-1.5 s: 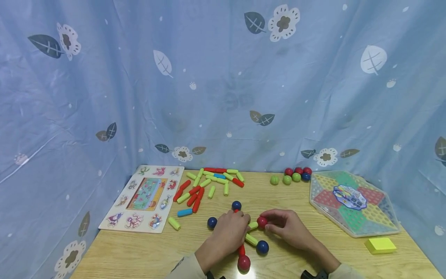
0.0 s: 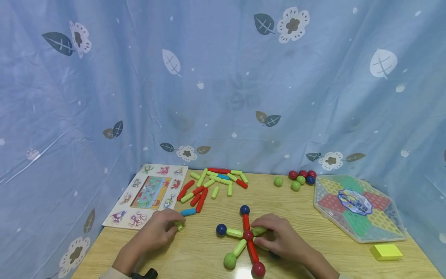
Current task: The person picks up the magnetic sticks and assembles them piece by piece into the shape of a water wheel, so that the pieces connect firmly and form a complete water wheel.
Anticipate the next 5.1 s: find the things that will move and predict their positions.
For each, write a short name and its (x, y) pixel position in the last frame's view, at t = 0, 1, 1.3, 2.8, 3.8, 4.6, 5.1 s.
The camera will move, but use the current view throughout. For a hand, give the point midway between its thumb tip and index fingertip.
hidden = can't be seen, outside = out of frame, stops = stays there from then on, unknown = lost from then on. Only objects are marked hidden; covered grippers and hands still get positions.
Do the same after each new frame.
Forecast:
magnetic stick-and-ball wheel: (248, 236) (252, 236) (254, 238) (254, 241) (256, 232) stops
lime green magnetic stick: (179, 226) (227, 223) (230, 228) (230, 234) (252, 254) stops
blue magnetic stick: (188, 212) (188, 212) (188, 212) (188, 212) (188, 212) (189, 208) (229, 227)
left hand: (182, 227) (230, 214) (233, 219) (234, 227) (212, 223) (194, 211) (229, 222)
right hand: (253, 236) (250, 231) (248, 224) (256, 243) (254, 228) (251, 225) (249, 226)

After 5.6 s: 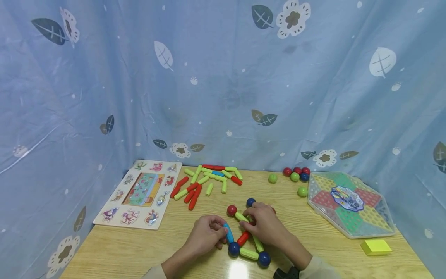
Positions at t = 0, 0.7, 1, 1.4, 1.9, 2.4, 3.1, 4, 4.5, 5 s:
magnetic stick-and-ball wheel: (251, 231) (251, 227) (250, 226) (252, 226) (256, 225) (256, 224) (256, 223) (256, 226) stops
lime green magnetic stick: (249, 254) (243, 242) (242, 241) (248, 244) (270, 247) (270, 247) (271, 247) (274, 248) stops
blue magnetic stick: (229, 233) (231, 218) (232, 217) (233, 222) (244, 243) (245, 243) (244, 243) (249, 246) (251, 247) (254, 249)
red magnetic stick: (192, 203) (192, 203) (192, 203) (192, 203) (192, 203) (192, 203) (192, 201) (234, 223) (235, 225) (237, 229)
left hand: (229, 230) (234, 232) (234, 231) (239, 239) (234, 232) (196, 200) (198, 201) (235, 214) (235, 214) (239, 220)
right hand: (243, 222) (247, 216) (246, 217) (248, 214) (247, 226) (249, 223) (250, 223) (248, 220) stops

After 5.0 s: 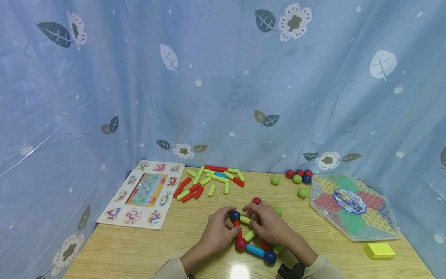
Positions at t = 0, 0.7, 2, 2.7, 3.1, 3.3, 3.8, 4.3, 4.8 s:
blue magnetic stick: (255, 250) (277, 243) (280, 245) (281, 247) (281, 247) (282, 247) hidden hidden hidden
red magnetic stick: (238, 229) (254, 243) (258, 248) (262, 251) (263, 252) (265, 253) (285, 248) stops
lime green magnetic stick: (212, 190) (212, 190) (227, 208) (241, 231) (242, 234) (244, 237) (261, 248) stops
left hand: (240, 221) (244, 232) (229, 208) (237, 221) (243, 227) (242, 229) (244, 235) (227, 185) (229, 190)
right hand: (248, 218) (254, 222) (252, 223) (250, 222) (248, 224) (250, 223) (257, 228) stops

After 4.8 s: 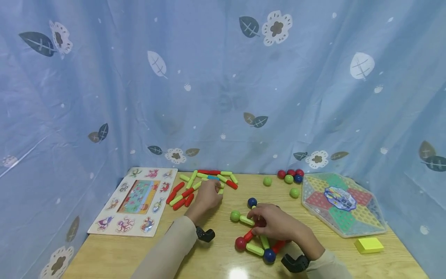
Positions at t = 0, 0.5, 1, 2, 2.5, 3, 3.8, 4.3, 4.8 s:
red magnetic stick: (278, 246) (278, 247) (279, 245) (285, 248) (287, 245) hidden hidden hidden hidden
lime green magnetic stick: (254, 250) (254, 249) (256, 249) (262, 256) (272, 258) (280, 250) stops
lime green magnetic stick: (221, 191) (230, 224) (237, 230) (242, 239) (247, 247) (255, 251) stops
red magnetic stick: (171, 198) (171, 198) (171, 198) (171, 198) (171, 198) (171, 198) (171, 197) (211, 213) (237, 230)
left hand: (222, 192) (231, 220) (233, 221) (242, 224) (244, 236) (233, 232) (184, 204) (214, 207) (237, 221)

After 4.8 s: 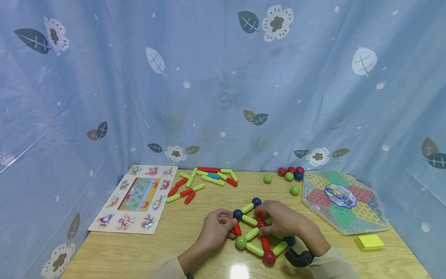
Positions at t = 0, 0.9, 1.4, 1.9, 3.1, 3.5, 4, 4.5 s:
magnetic stick-and-ball wheel: (261, 226) (261, 227) (260, 226) (247, 219) (246, 218) (246, 218) (248, 218) (244, 218)
lime green magnetic stick: (247, 208) (246, 209) (246, 207) (239, 201) stops
lime green magnetic stick: (279, 248) (281, 249) (277, 248) (257, 243) (256, 241) (256, 241) (256, 241) (252, 240)
lime green magnetic stick: (254, 250) (255, 251) (251, 248) (233, 237) (232, 235) (232, 235) (234, 237) (229, 235)
red magnetic stick: (237, 228) (239, 231) (238, 227) (226, 213) stops
red magnetic stick: (190, 198) (190, 198) (190, 198) (190, 198) (189, 197) (210, 195) (249, 209) (246, 211)
left hand: (237, 219) (241, 219) (238, 215) (228, 210) (194, 197) (212, 193) (252, 209) (250, 213)
right hand: (258, 227) (257, 228) (254, 225) (263, 207) (265, 207) (265, 206) (265, 206) (286, 187)

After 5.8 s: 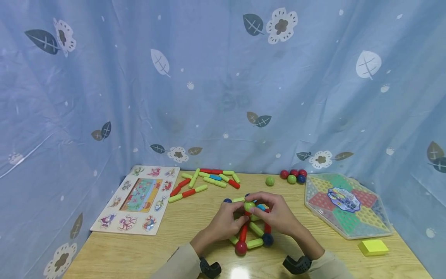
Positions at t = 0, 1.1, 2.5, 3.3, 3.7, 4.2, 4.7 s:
lime green magnetic stick: (176, 198) (176, 198) (219, 216) (242, 236) stops
joined red and green magnetic sticks: (195, 191) (195, 191) (195, 191) (195, 191) (195, 191) (195, 191) (186, 199)
left hand: (253, 215) (209, 195) (224, 206) (247, 237) (233, 225) (188, 199) (190, 202)
right hand: (249, 206) (263, 209) stops

